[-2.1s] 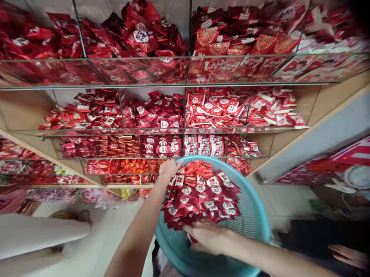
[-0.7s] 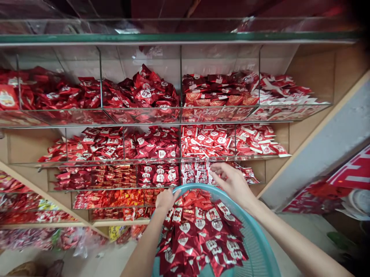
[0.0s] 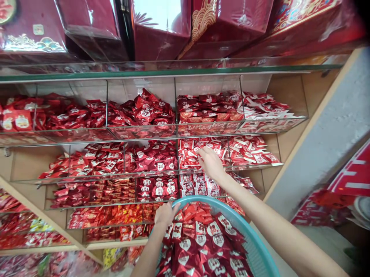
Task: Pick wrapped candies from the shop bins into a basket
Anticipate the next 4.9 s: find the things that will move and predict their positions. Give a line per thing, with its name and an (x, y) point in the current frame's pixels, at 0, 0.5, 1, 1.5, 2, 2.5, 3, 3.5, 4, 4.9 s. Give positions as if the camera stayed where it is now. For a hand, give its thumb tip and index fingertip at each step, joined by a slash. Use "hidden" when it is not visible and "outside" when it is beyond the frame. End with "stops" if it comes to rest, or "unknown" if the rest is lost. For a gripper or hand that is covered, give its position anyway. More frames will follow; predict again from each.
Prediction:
turquoise plastic basket: (213, 260) (212, 256) (215, 267) (218, 276) (216, 269) (214, 258) (214, 263) (216, 270) (216, 271) outside
red and white candy packet: hidden (192, 155) (192, 155) outside hidden hidden hidden hidden hidden hidden
red and white candy packet: hidden hidden hidden hidden hidden hidden hidden (195, 158) (198, 156) outside
right hand: (201, 157)/(196, 155) (201, 156)/(191, 151) (199, 165)/(196, 151) outside unknown

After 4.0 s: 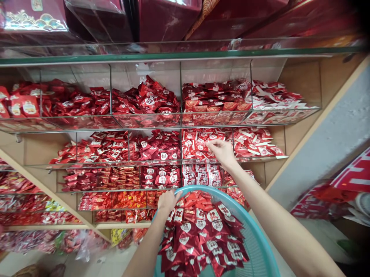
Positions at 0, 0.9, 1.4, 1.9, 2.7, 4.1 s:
turquoise plastic basket: (214, 251) (217, 261) (218, 261) (216, 255) (212, 242) (216, 254)
red and white candy packet: (202, 146) (201, 264) outside outside hidden hidden
red and white candy packet: hidden hidden hidden hidden (194, 146) (203, 148)
right hand: (207, 142)/(207, 147) (210, 257)/(208, 266) outside outside (197, 150)/(191, 140) (202, 152)/(201, 143)

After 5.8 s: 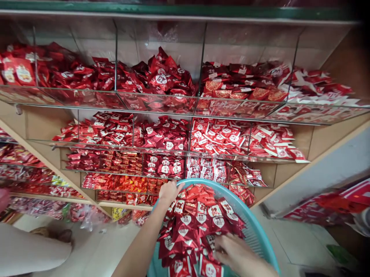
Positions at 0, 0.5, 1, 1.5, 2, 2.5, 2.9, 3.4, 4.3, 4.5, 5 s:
turquoise plastic basket: (212, 245) (212, 239) (212, 241) (214, 253) (214, 249) (208, 238) (209, 232) (210, 233) (214, 253) (214, 253) (211, 248)
red and white candy packet: hidden (198, 137) (203, 142) (214, 241) (207, 265) hidden hidden hidden hidden hidden hidden
red and white candy packet: hidden hidden hidden hidden hidden hidden (239, 143) (237, 138) (217, 255) (213, 272) outside
right hand: (217, 252)/(218, 255) (199, 138)/(204, 149) (212, 138)/(211, 146) (224, 236)/(226, 239) (223, 274)/(219, 263) (223, 182)/(222, 183) (243, 146)/(241, 152) (243, 140)/(243, 144) (226, 252)/(234, 267) (222, 264)/outside (226, 242)/(231, 251)

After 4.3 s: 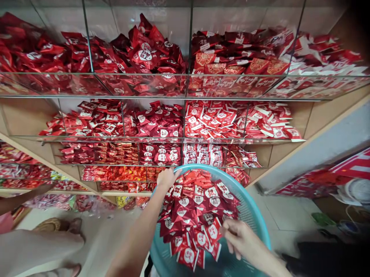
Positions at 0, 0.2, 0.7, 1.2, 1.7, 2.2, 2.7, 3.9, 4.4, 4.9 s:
turquoise plastic basket: (210, 229) (210, 229) (208, 225) (208, 218) (208, 217) (208, 220) (208, 227) (207, 217) (207, 216) (208, 219)
red and white candy packet: (213, 231) (209, 245) (207, 249) hidden hidden hidden hidden hidden hidden hidden
red and white candy packet: hidden hidden hidden (221, 115) (221, 117) (221, 117) (229, 135) (226, 115) stops
right hand: (221, 228)/(228, 239) (217, 238)/(224, 250) (221, 219)/(225, 226) (231, 122)/(232, 128) (221, 114)/(225, 123) (216, 119)/(223, 127) (235, 142)/(236, 149) (228, 134)/(231, 140) (221, 119)/(222, 125) (228, 115)/(231, 119)

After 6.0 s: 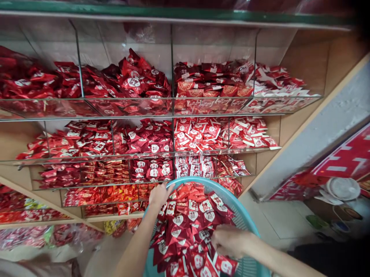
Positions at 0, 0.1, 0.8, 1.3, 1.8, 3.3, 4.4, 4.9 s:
turquoise plastic basket: (205, 242) (205, 240) (202, 228) (202, 227) (204, 229) (206, 251) (206, 251) (206, 247)
red and white candy packet: (226, 265) (220, 258) hidden hidden hidden hidden hidden hidden
red and white candy packet: hidden hidden (208, 144) (208, 144) (210, 146) (212, 245) outside hidden
right hand: (223, 249)/(222, 256) (219, 248)/(216, 247) (216, 144)/(215, 142) (212, 139)/(217, 146) (218, 146)/(220, 153) (212, 231)/(208, 235) outside outside/(201, 270)

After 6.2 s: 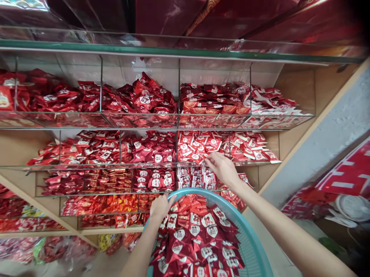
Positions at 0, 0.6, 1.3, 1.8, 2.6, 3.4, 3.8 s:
turquoise plastic basket: (207, 253) (208, 261) (209, 269) (209, 262) (209, 263) (208, 272) (208, 271)
red and white candy packet: (198, 158) (217, 153) (222, 275) outside hidden hidden hidden
red and white candy packet: hidden hidden hidden (197, 157) (198, 160) outside outside
right hand: (207, 160)/(207, 160) (225, 149)/(223, 151) (230, 270)/(229, 274) (217, 222)/(217, 223) (201, 167)/(202, 175) (222, 270)/(222, 276) outside

